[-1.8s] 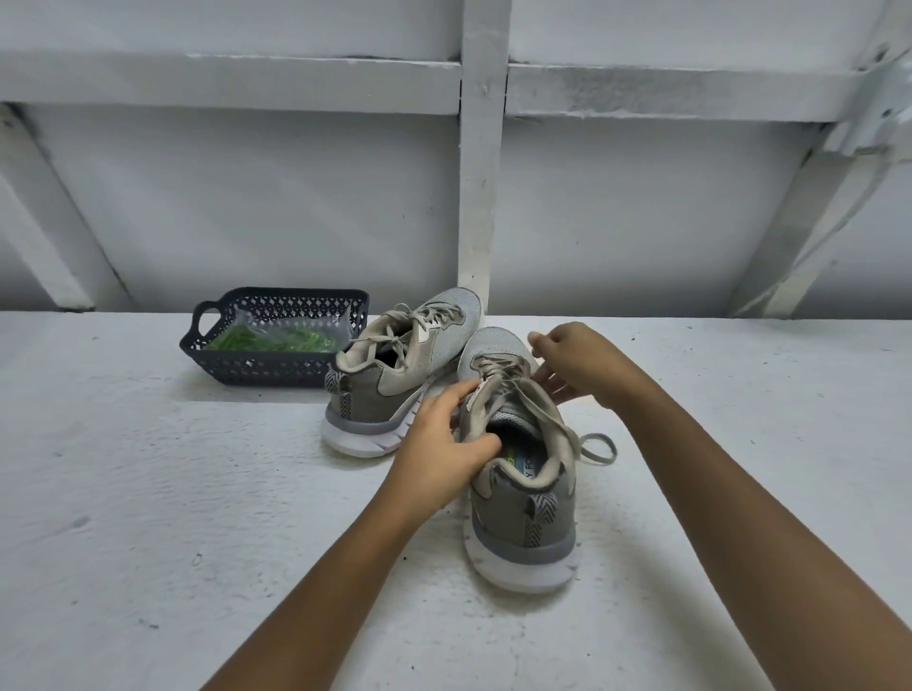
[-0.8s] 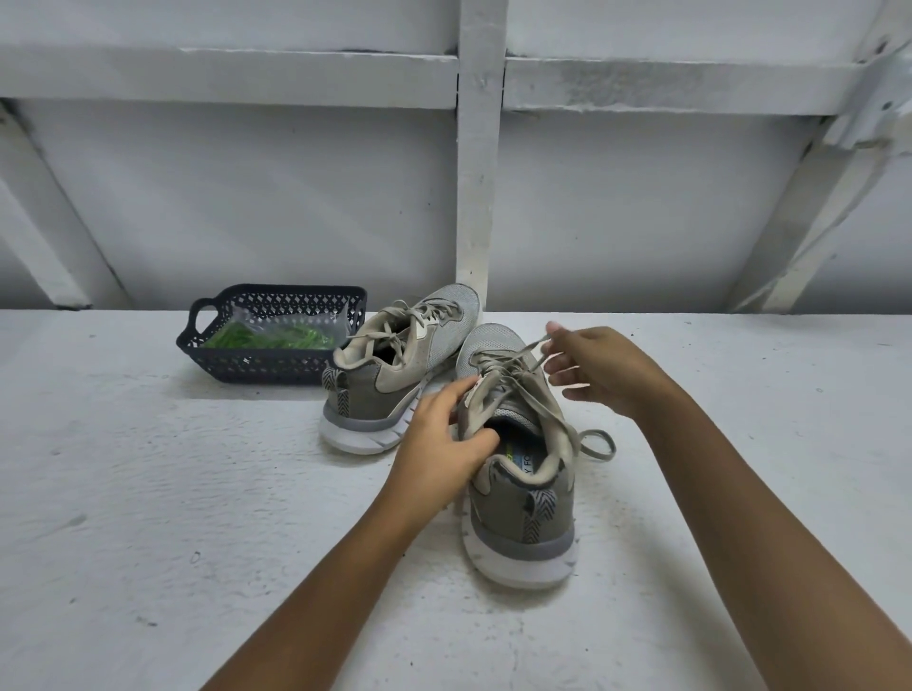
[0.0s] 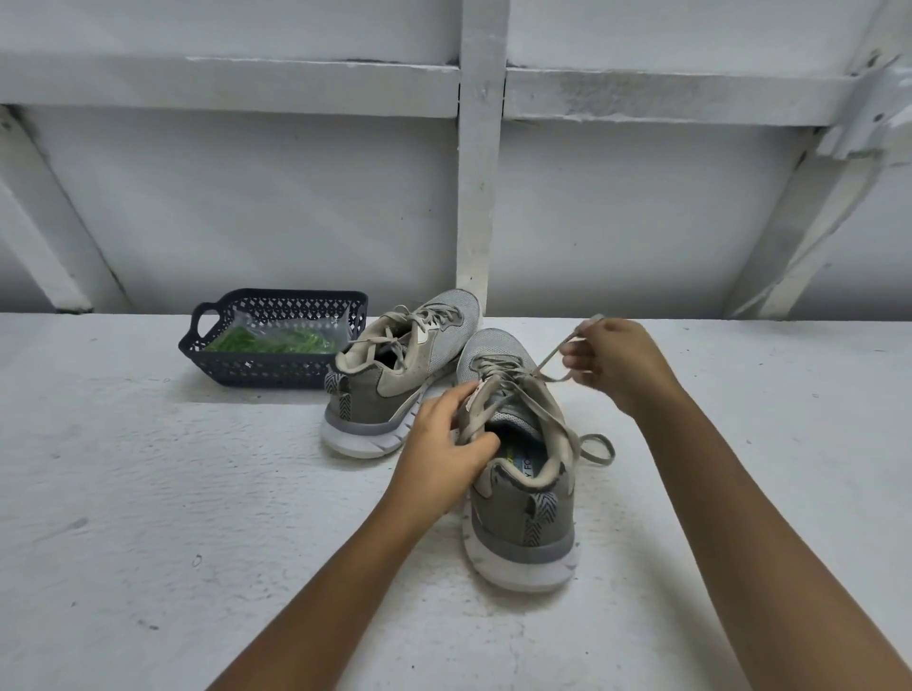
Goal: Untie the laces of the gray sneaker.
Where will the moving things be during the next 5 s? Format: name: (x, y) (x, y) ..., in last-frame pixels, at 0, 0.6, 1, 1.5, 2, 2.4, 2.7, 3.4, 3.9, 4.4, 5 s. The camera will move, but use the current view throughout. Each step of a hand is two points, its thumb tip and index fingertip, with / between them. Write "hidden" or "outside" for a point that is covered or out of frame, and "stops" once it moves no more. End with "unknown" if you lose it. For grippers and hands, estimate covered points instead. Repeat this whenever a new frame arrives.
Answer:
beige shoelace: (539, 380) (543, 383) (539, 387) (542, 393) (519, 381) (512, 374) (509, 373) (505, 371) (507, 371) (496, 365) (493, 366)
left hand: (497, 436)/(484, 380) (494, 438)/(483, 380) (493, 438)/(482, 379) (505, 397)/(487, 384) (490, 374)/(497, 376) (488, 345)/(494, 365) (507, 336)/(517, 338) (493, 359)/(491, 363) (481, 349)/(500, 358) (454, 327)/(471, 312) (465, 345)/(481, 325)
right hand: (581, 325)/(572, 333) (609, 320)/(597, 326) (547, 353)/(545, 365) (548, 363)/(549, 389) (532, 398)/(541, 400) (534, 396)/(543, 403) stops

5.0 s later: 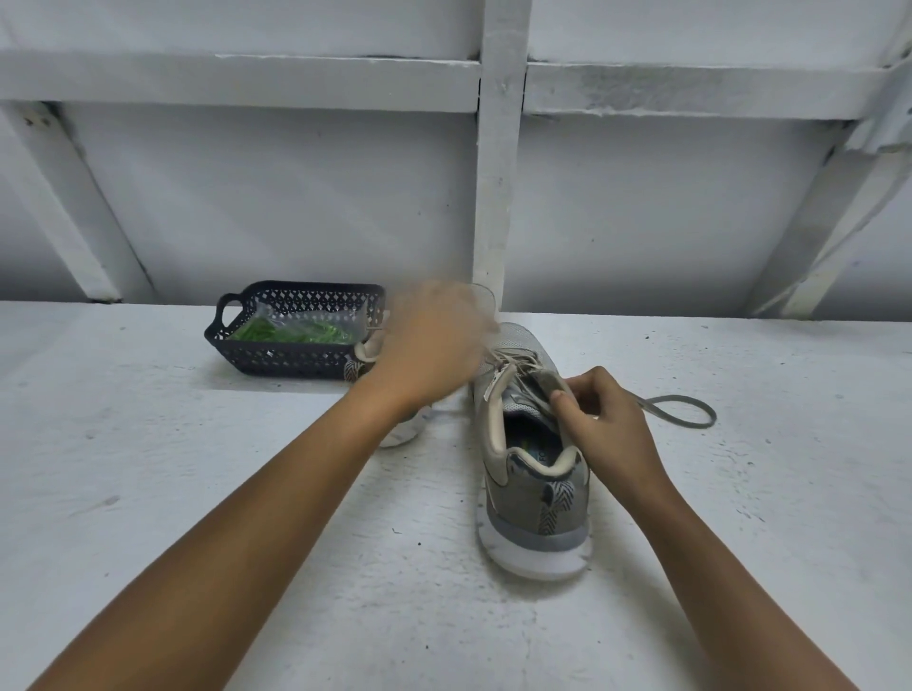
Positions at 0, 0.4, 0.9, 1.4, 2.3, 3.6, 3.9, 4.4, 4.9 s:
beige shoelace: (509, 359) (500, 358) (503, 361) (507, 361) (526, 359) (538, 380) (540, 374) (542, 369) (545, 365)
left hand: (481, 337)/(497, 318) (434, 301)/(428, 300) (461, 321)/(455, 318) (488, 342)/(482, 337) (503, 348)/(506, 353) (515, 427)/(495, 383) stops
right hand: (553, 387)/(560, 398) (553, 390)/(560, 399) (553, 388)/(561, 399) (553, 389)/(562, 398) (542, 351)/(556, 382) (540, 350)/(542, 372) (555, 340)/(550, 357) (564, 316)/(557, 337) (583, 304)/(574, 323)

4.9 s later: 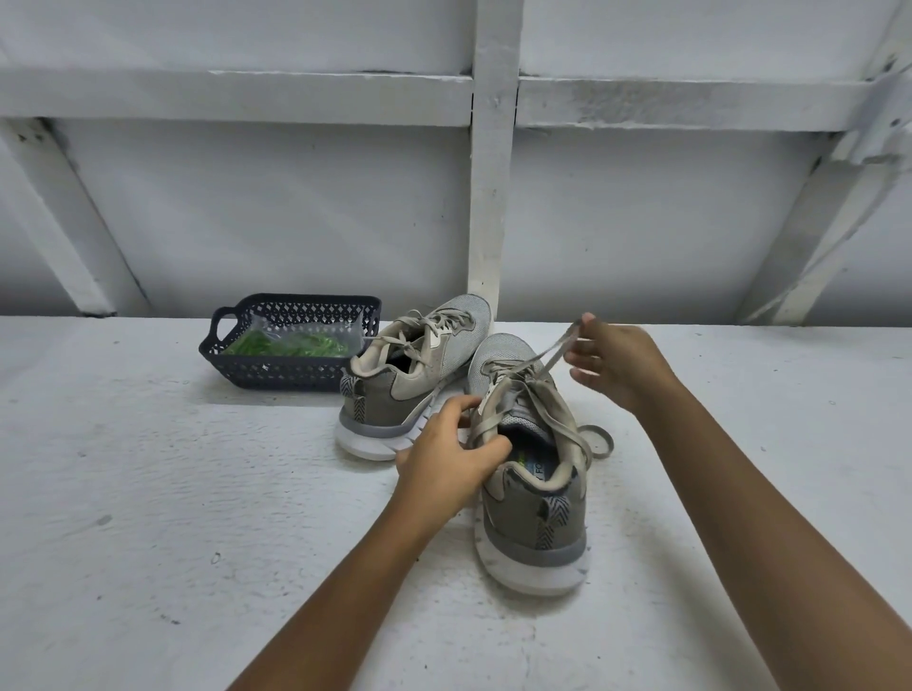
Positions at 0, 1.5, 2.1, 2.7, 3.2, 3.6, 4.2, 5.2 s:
beige shoelace: (542, 376) (542, 389) (548, 383) (560, 386) (531, 380) (527, 379) (521, 370) (515, 365)
left hand: (511, 439)/(495, 398) (503, 438)/(490, 396) (510, 436)/(492, 397) (507, 439)/(492, 396) (488, 372)/(492, 371) (496, 371)/(506, 374) (505, 331)/(517, 337) (483, 317)/(490, 328)
right hand: (578, 315)/(569, 334) (541, 354)/(543, 368) (579, 330)/(573, 343) (599, 316)/(597, 337) (541, 392)/(543, 381) (541, 397)/(541, 389) (543, 390)/(547, 400) (543, 391)/(546, 403)

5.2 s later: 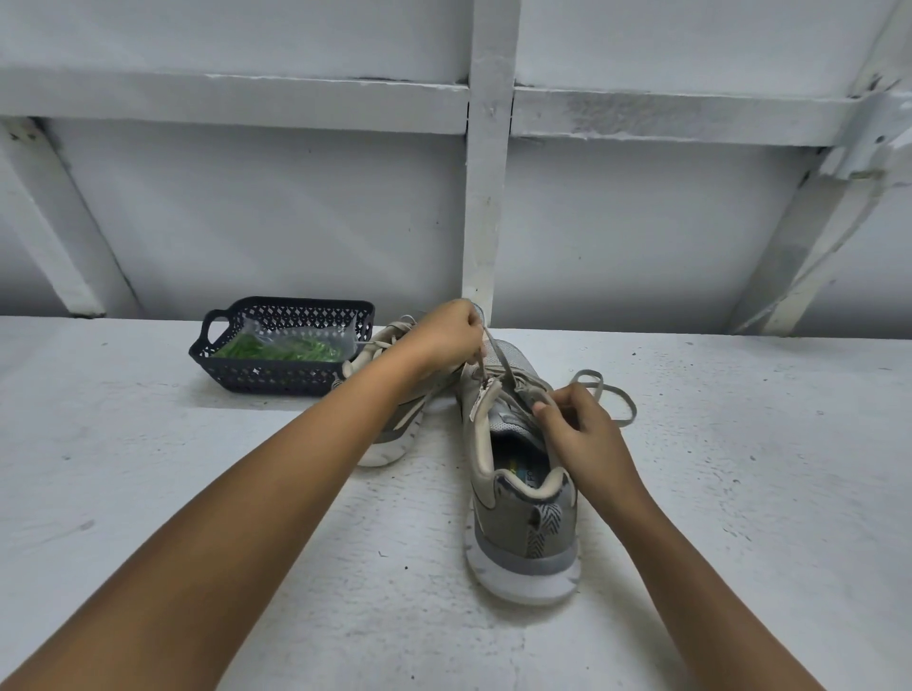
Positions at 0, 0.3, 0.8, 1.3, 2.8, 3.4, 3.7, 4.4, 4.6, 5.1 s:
beige shoelace: (507, 372) (504, 375) (494, 375) (494, 375) (487, 368) (510, 376) (514, 378) (512, 399) (520, 399) (529, 395)
left hand: (476, 323)/(483, 334) (468, 333)/(486, 346) (450, 304)/(454, 297) (451, 308)/(440, 307) (400, 324)/(399, 287) (472, 353)/(469, 346) (489, 337)/(492, 342) (478, 389)/(481, 384) (489, 382)/(485, 370) (490, 390)/(511, 374)
right hand: (535, 398)/(538, 410) (536, 398)/(538, 410) (535, 398)/(539, 412) (535, 399)/(539, 411) (547, 376)/(537, 400) (539, 364)/(549, 387) (525, 358)/(542, 399) (526, 381)/(522, 380) (525, 376)/(524, 381) (534, 350)/(536, 366)

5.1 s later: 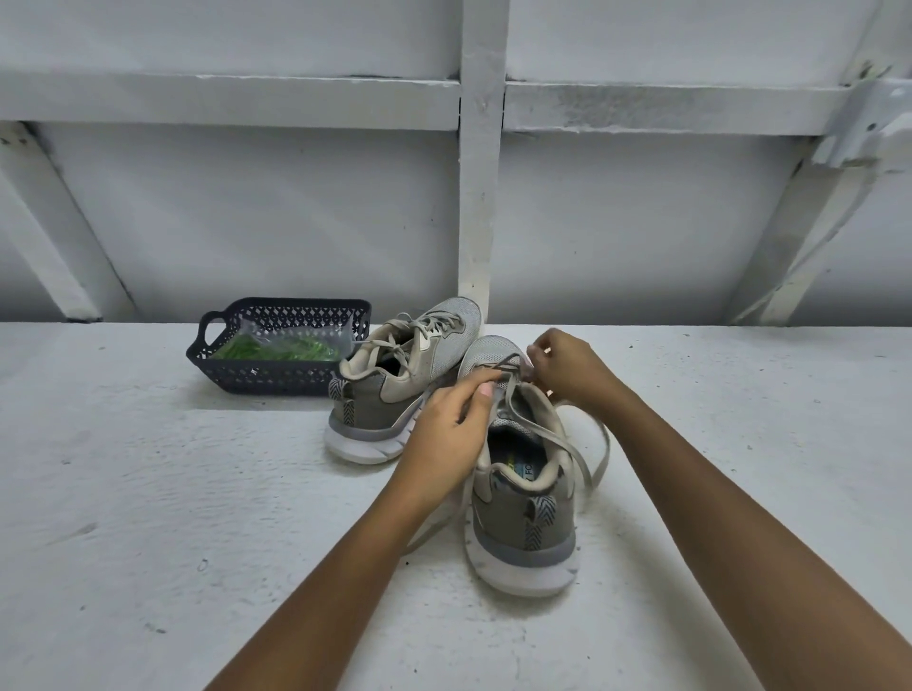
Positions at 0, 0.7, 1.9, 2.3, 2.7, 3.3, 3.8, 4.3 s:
beige shoelace: (526, 389) (527, 387) (535, 385) (535, 386) (534, 387) (534, 391) (543, 379) (546, 379)
left hand: (487, 385)/(508, 368) (483, 383)/(485, 370) (493, 429)/(484, 368) stops
right hand: (530, 345)/(533, 361) (524, 372)/(529, 381) (549, 338)/(542, 349) (532, 360)/(533, 371) (523, 362)/(531, 379) (521, 369)/(531, 384) (572, 321)/(560, 339) (583, 327)/(570, 344)

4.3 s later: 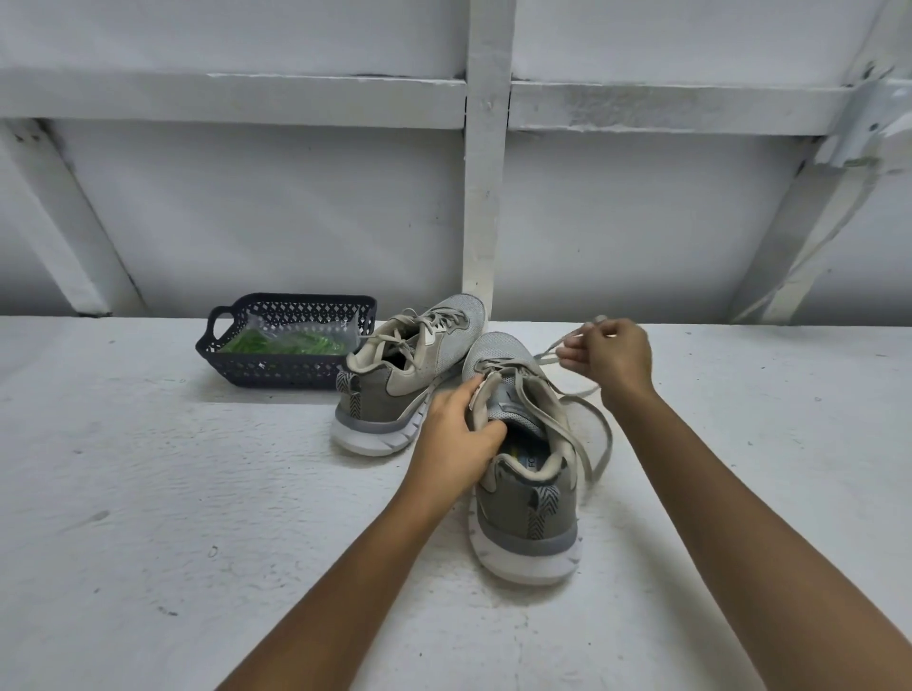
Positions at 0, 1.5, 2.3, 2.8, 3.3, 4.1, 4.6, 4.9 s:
beige shoelace: (549, 375) (516, 365) (504, 365) (491, 360) (498, 368) (502, 369) (502, 369) (494, 364)
left hand: (493, 420)/(486, 369) (492, 316)/(509, 319) (470, 352)/(485, 337) (442, 312)/(433, 306) (482, 359)/(476, 352) (481, 354)/(477, 345) (464, 344)/(472, 328) (450, 332)/(445, 324)
right hand: (586, 324)/(573, 341) (534, 400)/(538, 394) (537, 391)/(540, 398) stops

